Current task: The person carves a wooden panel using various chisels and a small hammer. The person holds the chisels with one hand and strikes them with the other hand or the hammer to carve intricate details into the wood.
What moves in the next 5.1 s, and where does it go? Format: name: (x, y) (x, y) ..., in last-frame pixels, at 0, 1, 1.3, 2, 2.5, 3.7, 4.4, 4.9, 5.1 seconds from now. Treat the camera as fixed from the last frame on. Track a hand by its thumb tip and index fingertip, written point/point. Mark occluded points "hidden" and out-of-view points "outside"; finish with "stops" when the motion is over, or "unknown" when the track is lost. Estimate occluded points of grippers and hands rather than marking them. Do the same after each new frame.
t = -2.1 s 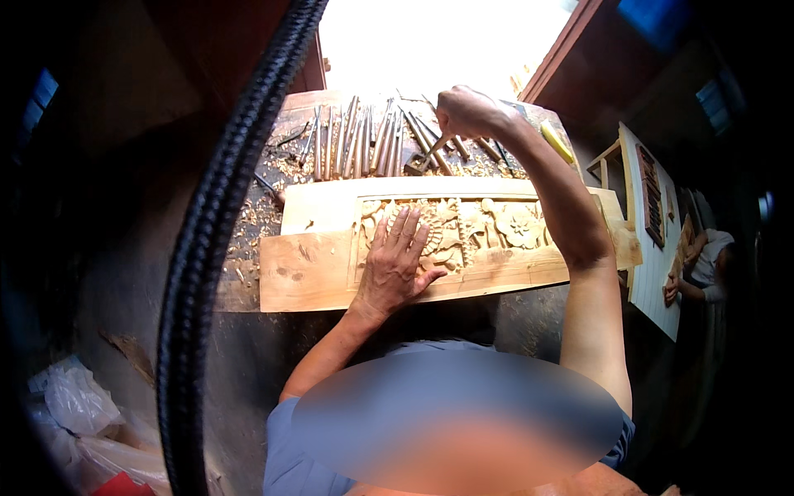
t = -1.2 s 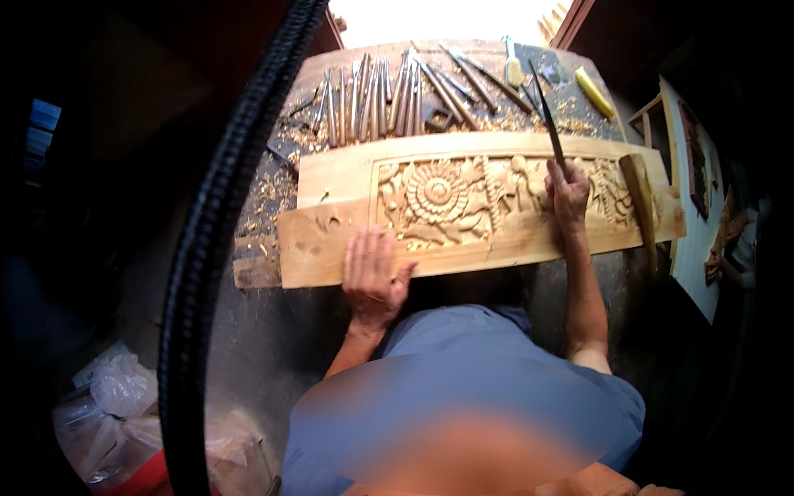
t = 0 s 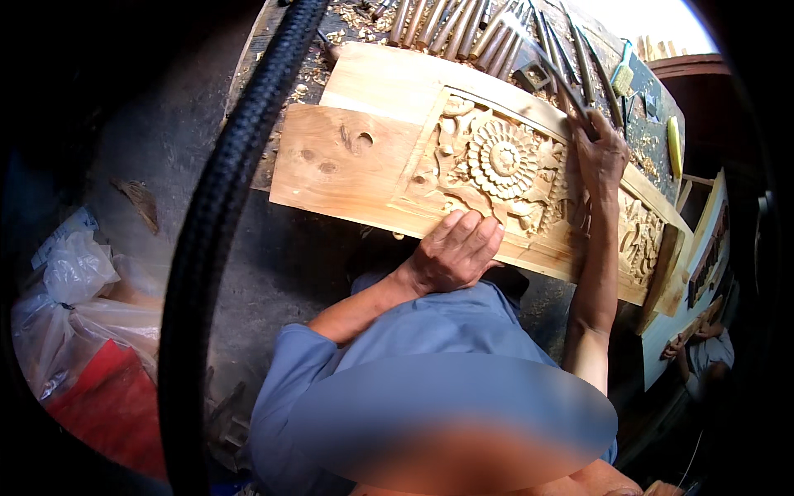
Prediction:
wide flat chisel with long handle: (556, 72) (621, 104) (614, 139) (609, 155) (608, 157) (523, 134) stops
thin chisel with stubby round handle: (329, 48) (329, 48) (334, 15) outside (520, 7) (533, 43) stops
left hand: (491, 259)/(499, 226) (387, 106)/(358, 104) (338, 35)/(315, 38) (460, 3)/(447, 0) (524, 37)/(510, 32) (594, 165)/(620, 138) (598, 176)/(616, 143) stops
right hand: (571, 116)/(583, 119) (600, 141)/(589, 140) (598, 183)/(588, 181) (594, 193)/(580, 192) (591, 194)/(578, 193) (616, 188)/(608, 161) (624, 178)/(616, 153) stops

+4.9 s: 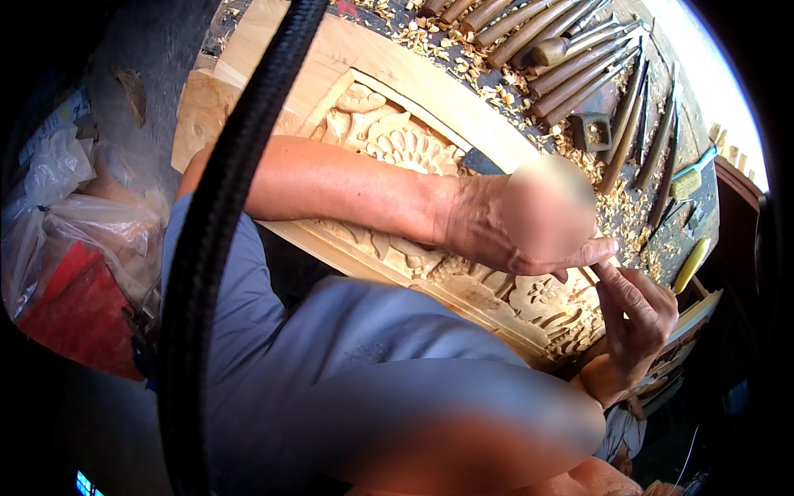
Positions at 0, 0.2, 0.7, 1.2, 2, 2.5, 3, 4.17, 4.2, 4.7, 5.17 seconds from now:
left hand: (564, 267)/(616, 247) (563, 263)/(613, 244) (561, 249)/(584, 235) (562, 261)/(567, 236) (556, 253)/(583, 245) (555, 267)/(613, 271) (563, 258)/(614, 257) (566, 263)/(616, 264) (567, 263)/(616, 263) (572, 258)/(606, 249) (570, 247)/(592, 237)
right hand: (596, 284)/(601, 255) (594, 281)/(601, 254) (588, 276)/(591, 251) (583, 269)/(586, 249) (574, 272)/(580, 255) (591, 285)/(601, 271) (590, 278)/(598, 263) (587, 283)/(599, 268) (587, 282)/(599, 267) (583, 277)/(592, 262) (582, 272)/(590, 254)

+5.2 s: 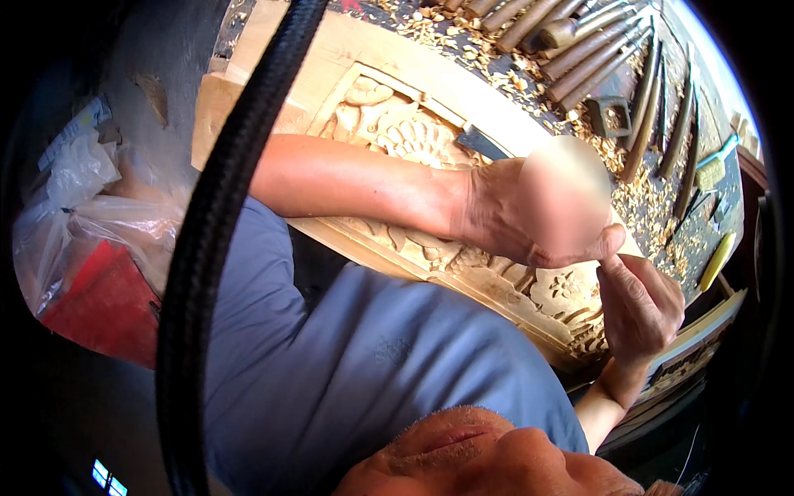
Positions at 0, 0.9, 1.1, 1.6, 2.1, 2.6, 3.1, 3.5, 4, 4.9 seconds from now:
wide flat chisel with long handle: (491, 151) (485, 154) (500, 159) (506, 162) (496, 154) (501, 158) (498, 153) (499, 154) (493, 153) (461, 132)
left hand: (590, 238)/(613, 228) (581, 241)/(617, 234) (580, 259)/(632, 264) (582, 264)/(645, 270) (583, 248)/(632, 245) (579, 265)/(633, 252) (569, 270)/(626, 254) (577, 263)/(634, 258) (574, 269)/(620, 251) (574, 224)/(588, 214)
right hand: (603, 265)/(610, 246) (597, 261)/(603, 247) (607, 277)/(616, 263) (614, 282)/(626, 267) (605, 266)/(613, 249) (606, 274)/(613, 258) (605, 277)/(611, 260) (603, 271)/(612, 256) (597, 269)/(605, 253) (571, 245)/(575, 227)

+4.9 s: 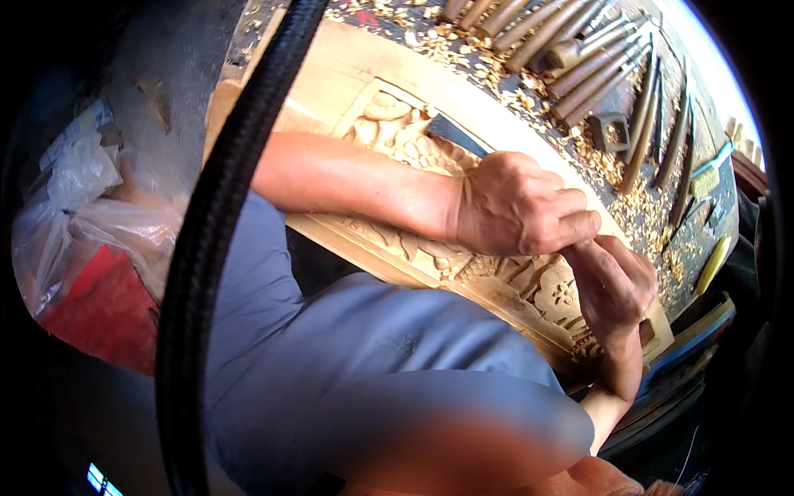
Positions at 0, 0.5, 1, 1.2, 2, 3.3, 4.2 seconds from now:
wide flat chisel with long handle: (471, 145) (507, 171) (506, 165) (504, 165) (493, 158) stops
left hand: (576, 233)/(589, 223) (578, 273)/(634, 268) (581, 269)/(637, 259) (578, 269)/(632, 254) (584, 252)/(607, 236) (564, 263)/(606, 256) (569, 279)/(589, 243)
right hand: (572, 252)/(577, 235) (604, 276)/(611, 263) (603, 270)/(612, 256) (601, 269)/(610, 254) (590, 263)/(595, 247) (590, 281)/(592, 260) (588, 271)/(594, 257)

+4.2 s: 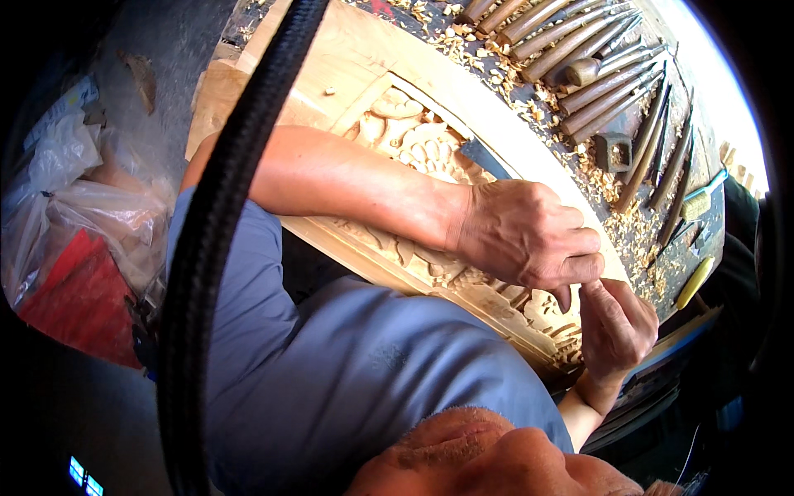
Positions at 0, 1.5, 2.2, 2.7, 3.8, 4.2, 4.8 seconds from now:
wide flat chisel with long handle: (495, 169) (502, 169) (484, 149) (499, 165) (502, 166) (497, 162) (494, 158)
left hand: (564, 294)/(587, 262) (564, 297)/(621, 271) (564, 286)/(593, 237) (562, 298)/(616, 269) (568, 296)/(613, 279) (566, 299)/(615, 272) (583, 276)/(625, 268)
right hand: (582, 287)/(591, 275) (590, 280)/(601, 271) (579, 266)/(581, 252) (589, 280)/(596, 267) (592, 288)/(598, 275) (591, 283)/(596, 269) (581, 274)/(588, 265)

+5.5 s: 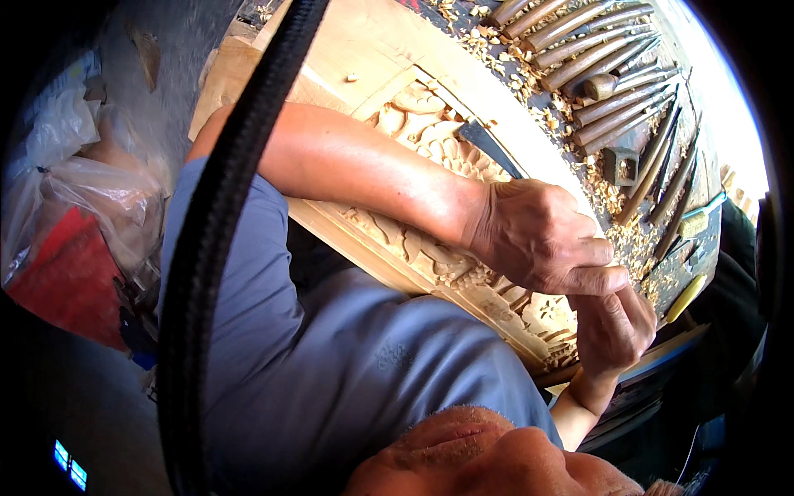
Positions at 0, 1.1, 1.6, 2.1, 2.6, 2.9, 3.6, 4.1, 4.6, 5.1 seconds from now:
wide flat chisel with long handle: (501, 159) (513, 173) (508, 165) (501, 160) (501, 170) (513, 179) (504, 165) stops
left hand: (586, 275)/(624, 272) (582, 285)/(638, 308) (581, 276)/(626, 283) (577, 266)/(610, 264) (582, 284)/(623, 285) (574, 296)/(625, 310) (578, 285)/(632, 293) (582, 283)/(633, 292) (584, 280)/(631, 281) (586, 282)/(640, 278)
right hand: (573, 281)/(587, 271) (597, 292)/(605, 284) (586, 283)/(594, 271) (577, 276)/(587, 263) (584, 285)/(589, 276) (592, 298)/(596, 290) (587, 286)/(594, 280) (591, 285)/(599, 278) (593, 279)/(601, 266) (598, 278)/(608, 266)

